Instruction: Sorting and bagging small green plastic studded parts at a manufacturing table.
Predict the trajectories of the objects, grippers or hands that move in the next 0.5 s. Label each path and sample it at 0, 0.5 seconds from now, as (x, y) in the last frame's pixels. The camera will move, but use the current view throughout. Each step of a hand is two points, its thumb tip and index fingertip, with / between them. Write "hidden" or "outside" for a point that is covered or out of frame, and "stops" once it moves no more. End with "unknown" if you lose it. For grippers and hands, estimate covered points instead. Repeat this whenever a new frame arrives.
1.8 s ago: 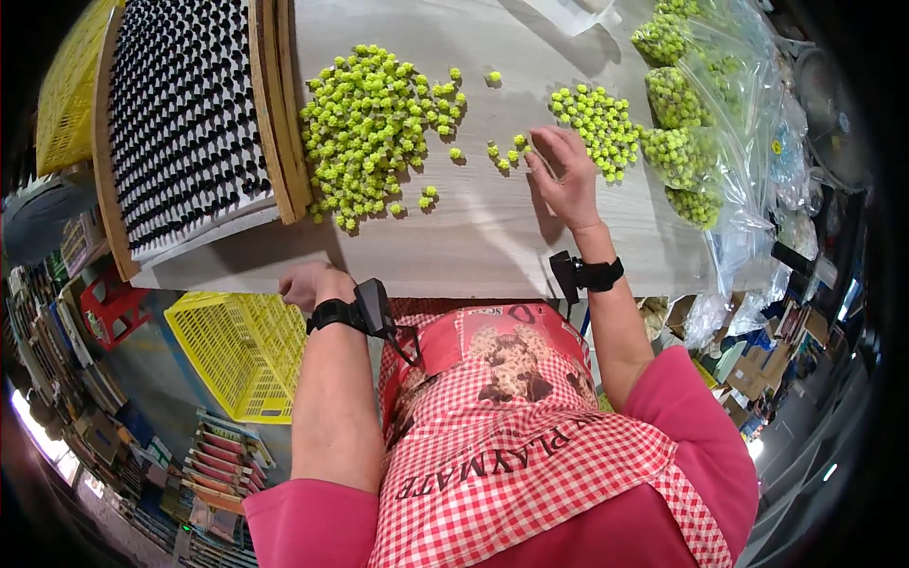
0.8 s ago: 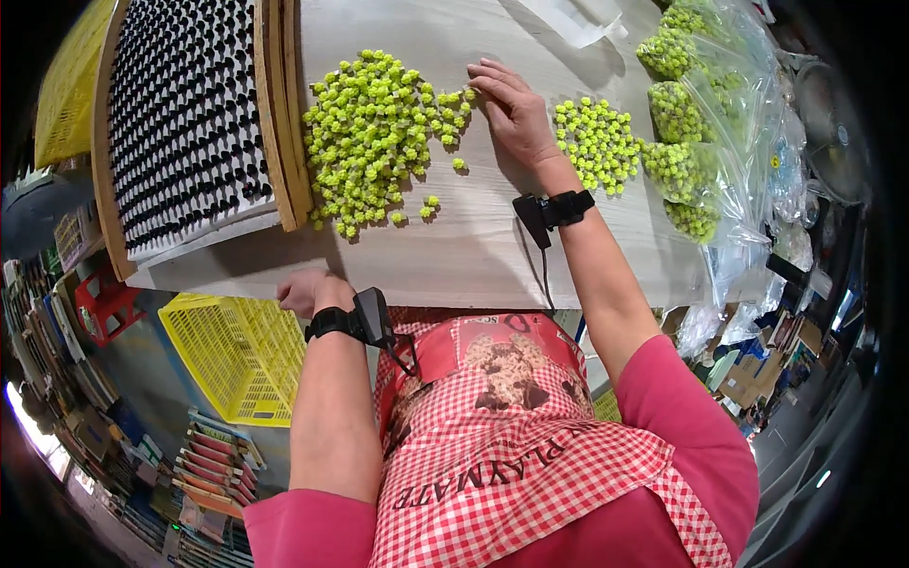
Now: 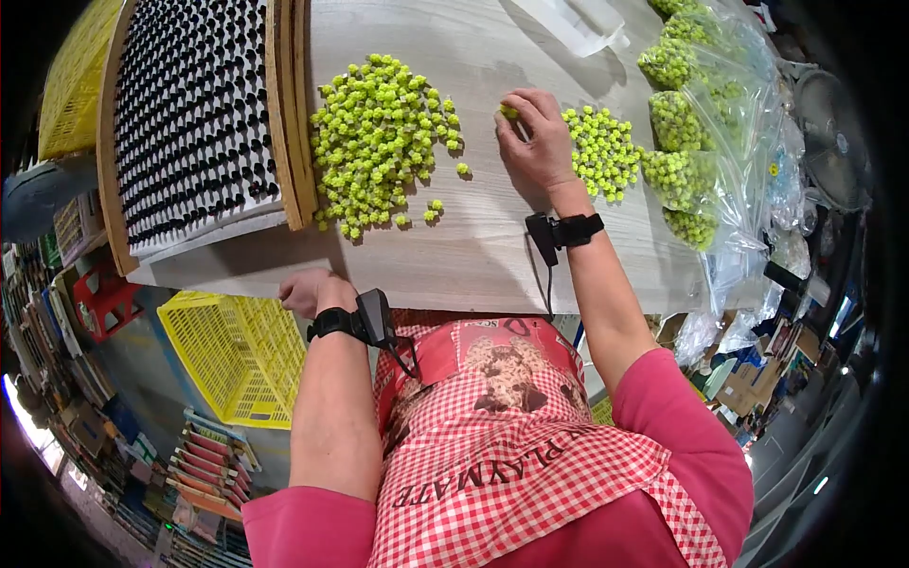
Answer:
right hand: (499, 123)/(504, 105) (445, 137)/(434, 99)

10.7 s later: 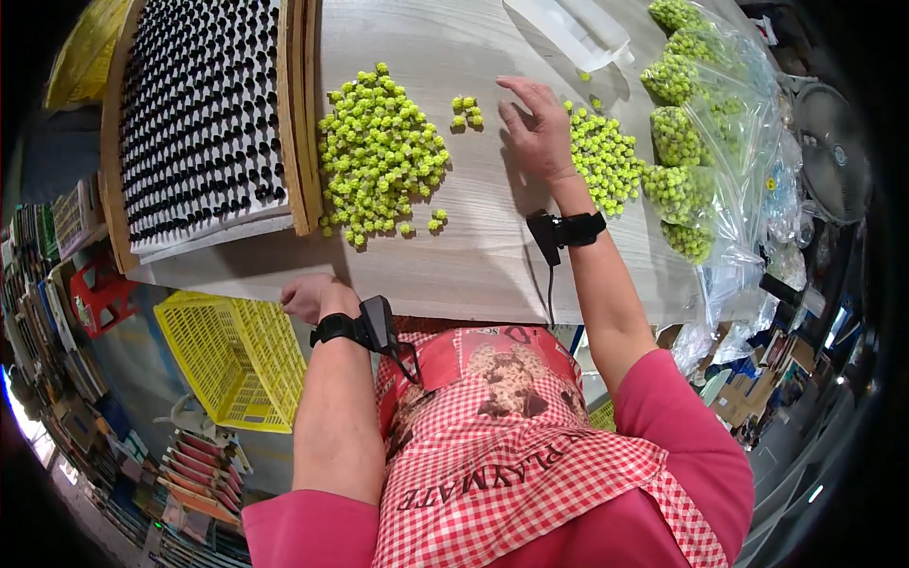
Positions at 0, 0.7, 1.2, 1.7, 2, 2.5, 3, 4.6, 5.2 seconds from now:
right hand: (496, 110)/(494, 87) (452, 123)/(450, 102) (545, 131)/(545, 107) (430, 177)/(417, 138) (480, 170)/(479, 125) (523, 169)/(508, 139) (512, 195)/(506, 169) (505, 191)/(510, 184) (450, 229)/(441, 224)

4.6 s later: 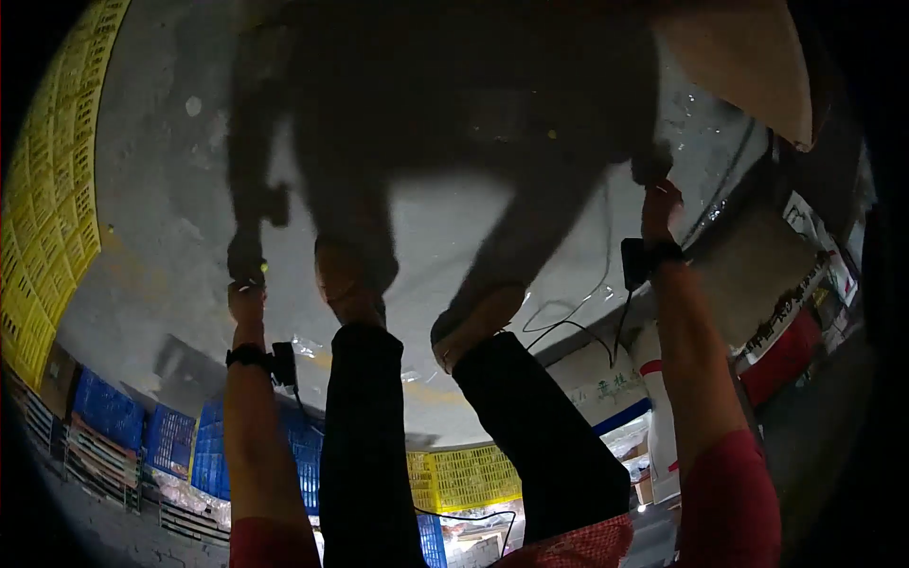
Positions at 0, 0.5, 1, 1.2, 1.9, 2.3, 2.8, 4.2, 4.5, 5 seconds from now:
handful of green studded parts: (264, 267) (263, 262) (209, 321) (185, 351) hidden hidden (125, 522) hidden hidden hidden
green studded part: (552, 135) (560, 134) (570, 132) (562, 242) hidden hidden hidden hidden hidden hidden
left hand: (260, 271)/(250, 273) (269, 254)/(253, 255) (234, 271)/(235, 262) (165, 345)/(176, 338) (123, 233)/(128, 234) (127, 228)/(133, 231) (93, 492)/(123, 522) unknown
right hand: (662, 172)/(670, 170) (559, 138)/(553, 115) (555, 137)/(537, 140) (516, 298)/(492, 313) (197, 486)/(213, 489) (193, 464)/(197, 466) outside/(151, 563) unknown

